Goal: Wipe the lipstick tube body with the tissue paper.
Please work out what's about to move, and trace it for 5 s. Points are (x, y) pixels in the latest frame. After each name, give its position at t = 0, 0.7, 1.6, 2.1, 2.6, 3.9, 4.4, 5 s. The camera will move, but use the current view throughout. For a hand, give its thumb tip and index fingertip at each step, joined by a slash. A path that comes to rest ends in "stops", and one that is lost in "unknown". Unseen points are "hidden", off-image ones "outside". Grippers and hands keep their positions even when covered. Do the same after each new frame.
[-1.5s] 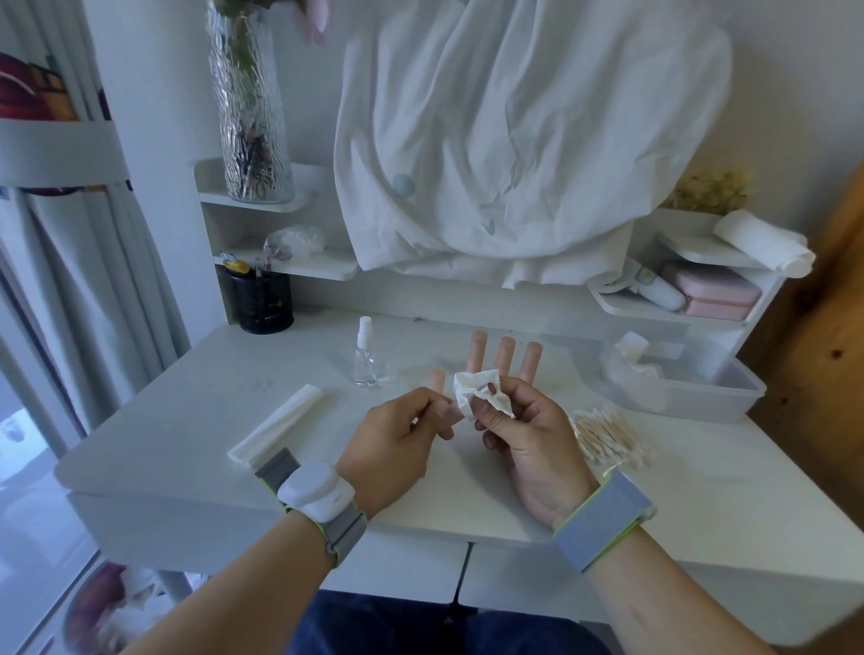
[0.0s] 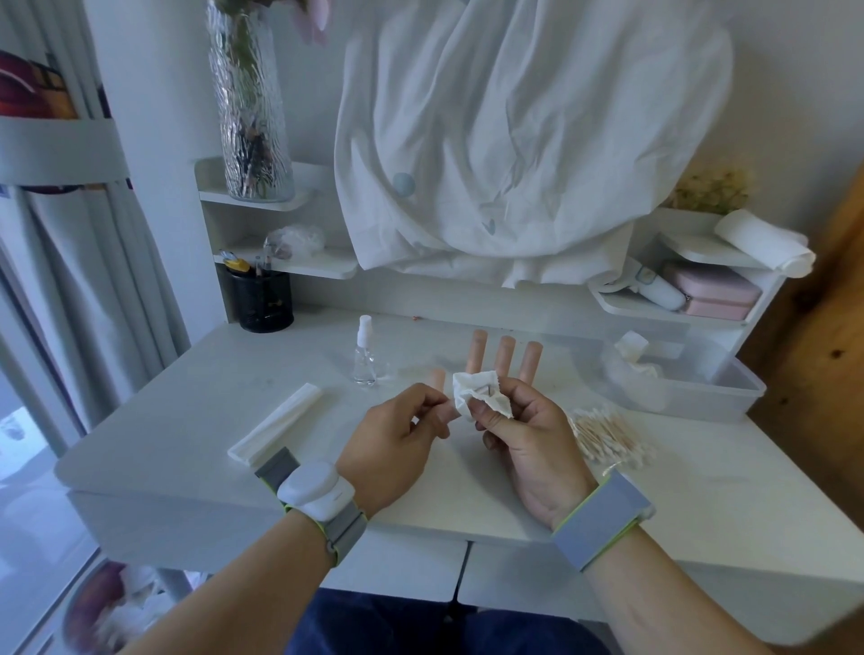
pink lipstick tube body: (454, 409) (445, 396) (416, 371) (422, 371) (422, 372) (414, 392) (443, 364) (443, 370)
pink lipstick cap: (436, 378) (436, 378) (436, 378) (454, 329) (449, 327) (424, 374) (445, 339) (442, 352)
crumpled white tissue: (479, 392) (480, 391) (472, 438) stops
left hand: (449, 401)/(450, 413) (428, 392)/(436, 412) (400, 374)/(410, 389) (402, 369)/(411, 390) (404, 371)/(412, 391) (398, 382)/(417, 406) (393, 380)/(413, 380) (402, 397)/(415, 378)
right hand: (469, 409)/(468, 390) (470, 407)/(471, 390) (443, 356)/(447, 355) (468, 314)/(459, 327) (463, 307)/(454, 312) (429, 346)/(427, 359) (423, 303)/(456, 334) (419, 324)/(453, 333)

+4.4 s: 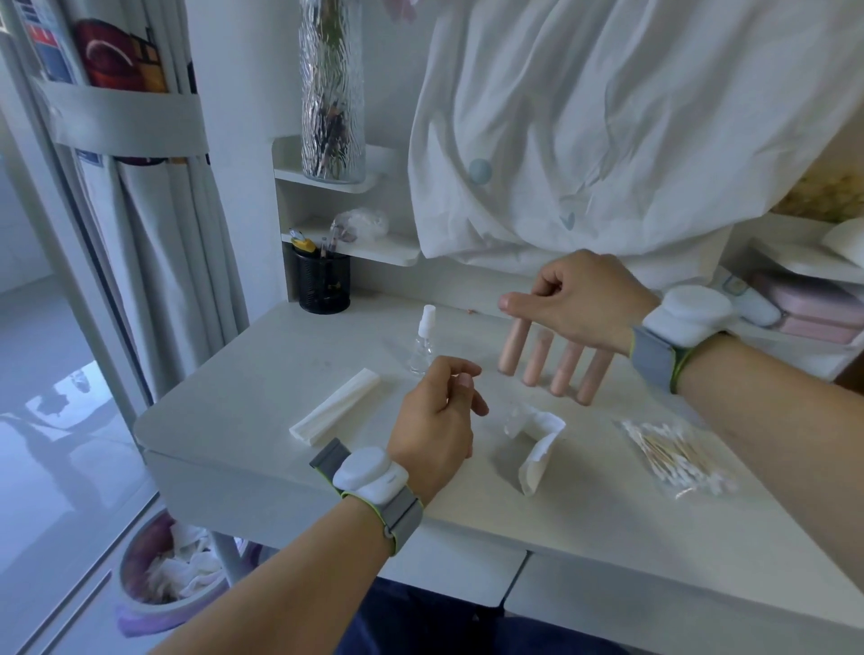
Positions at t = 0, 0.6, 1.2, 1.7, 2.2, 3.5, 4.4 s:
pink lipstick cap: (517, 336) (504, 349) (508, 354) (510, 345) stops
crumpled white tissue: (537, 443) (537, 443) (537, 443) (537, 443) (539, 436) (772, 364) hidden
left hand: (457, 374)/(477, 376) (464, 393)/(479, 374) (464, 400)/(480, 377) (499, 394)/(500, 378) (546, 446)/(536, 409) (696, 416)/(706, 401) (599, 391)/(612, 392)
right hand: (498, 297)/(530, 333) (484, 318)/(518, 330) (499, 324)/(515, 364) (530, 291)/(523, 287) (553, 453)/(549, 426) (796, 363)/(800, 367) (667, 358)/(652, 357)

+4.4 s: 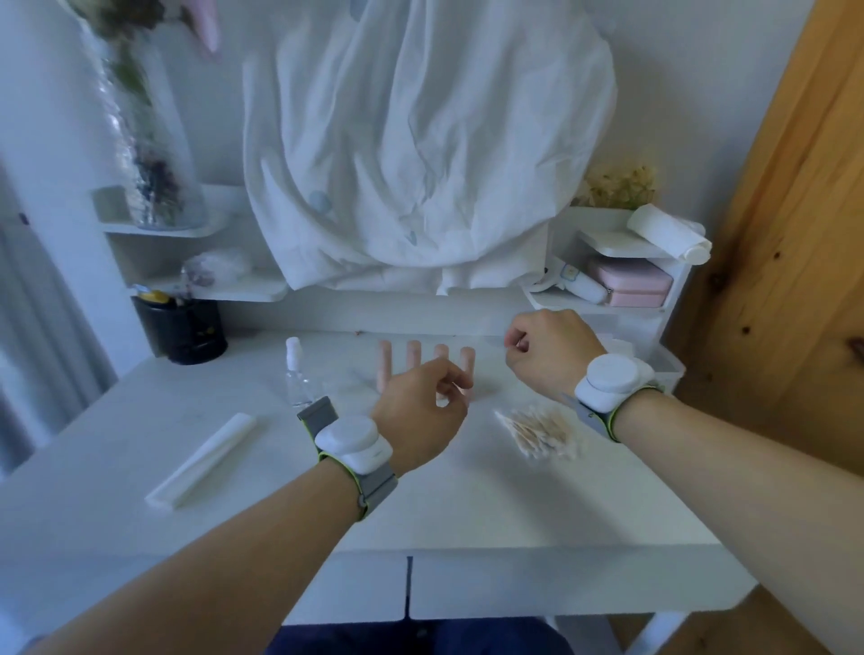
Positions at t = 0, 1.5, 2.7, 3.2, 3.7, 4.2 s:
small clear spray bottle: (297, 375) (304, 374) (306, 379) (324, 361) stops
clear spray bottle cap: hidden (296, 335) (293, 349) (320, 336) stops
long folded white tissue: (203, 461) (203, 461) (203, 461) (203, 461) (203, 461) (208, 493)
left hand: (459, 391)/(472, 389) (317, 379)/(309, 364) (320, 382)/(311, 368) (341, 370)/(328, 359) (283, 376)/(260, 365) (248, 422)/(216, 422)
right hand: (516, 349)/(506, 350) (305, 323)/(292, 321) (310, 347)/(299, 344) (367, 386)/(359, 387) (423, 416)/(418, 419) (454, 424)/(451, 431)

